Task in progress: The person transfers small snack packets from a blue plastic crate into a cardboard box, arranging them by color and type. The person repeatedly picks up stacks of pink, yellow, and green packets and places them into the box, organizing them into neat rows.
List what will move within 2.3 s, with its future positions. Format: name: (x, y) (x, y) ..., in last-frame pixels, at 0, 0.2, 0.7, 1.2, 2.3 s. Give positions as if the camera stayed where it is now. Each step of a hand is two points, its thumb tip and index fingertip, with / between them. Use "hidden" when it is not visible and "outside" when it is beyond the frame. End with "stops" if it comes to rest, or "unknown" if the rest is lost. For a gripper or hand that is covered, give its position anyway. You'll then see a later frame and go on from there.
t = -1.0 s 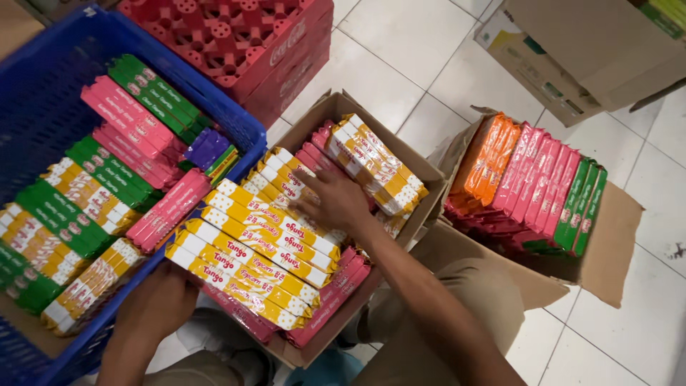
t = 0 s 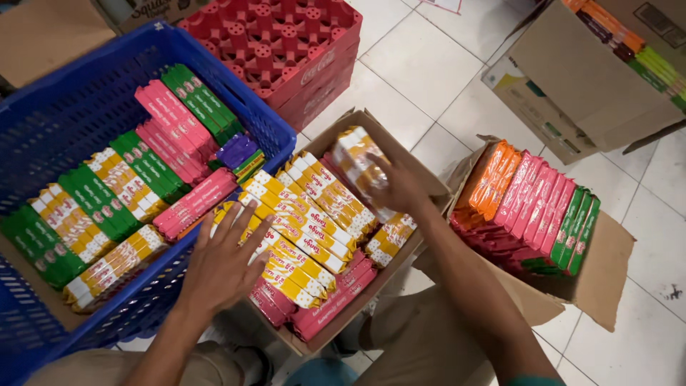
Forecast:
stack of yellow-and-white wafer packets: (364, 169) (345, 169) (345, 172) (354, 174) (354, 174)
stack of yellow-and-white wafer packets: (300, 220) (300, 220) (300, 220) (294, 204) (365, 150)
right hand: (367, 195)/(369, 162) (345, 181)/(342, 158) (328, 183)/(324, 160) (297, 237)/(296, 193) (356, 157)/(356, 134)

